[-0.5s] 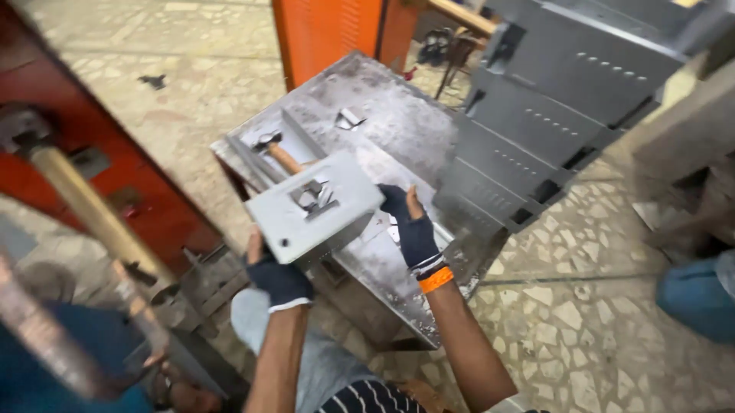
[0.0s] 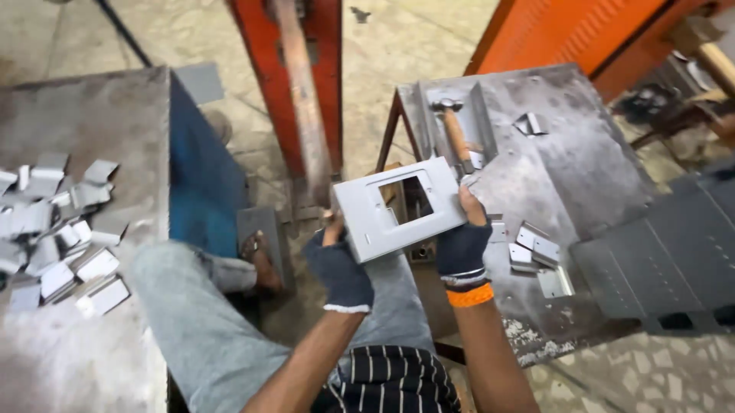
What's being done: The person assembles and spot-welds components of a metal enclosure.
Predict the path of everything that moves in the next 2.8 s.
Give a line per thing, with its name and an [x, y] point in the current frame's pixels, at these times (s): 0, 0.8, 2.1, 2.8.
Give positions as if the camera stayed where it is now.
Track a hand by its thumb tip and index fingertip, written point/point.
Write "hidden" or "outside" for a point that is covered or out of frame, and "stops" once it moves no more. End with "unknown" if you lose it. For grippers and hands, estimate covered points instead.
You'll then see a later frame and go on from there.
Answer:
gray metal enclosure with rectangular cutout: [400, 208] [359, 246] [357, 211] [356, 186]
left hand: [335, 222]/[343, 235] [298, 217]/[303, 227] [297, 164]/[304, 182] [309, 133]/[316, 144]
right hand: [470, 193]/[453, 189] [443, 270]/[424, 268] [384, 216]/[378, 206] [359, 197]/[350, 177]

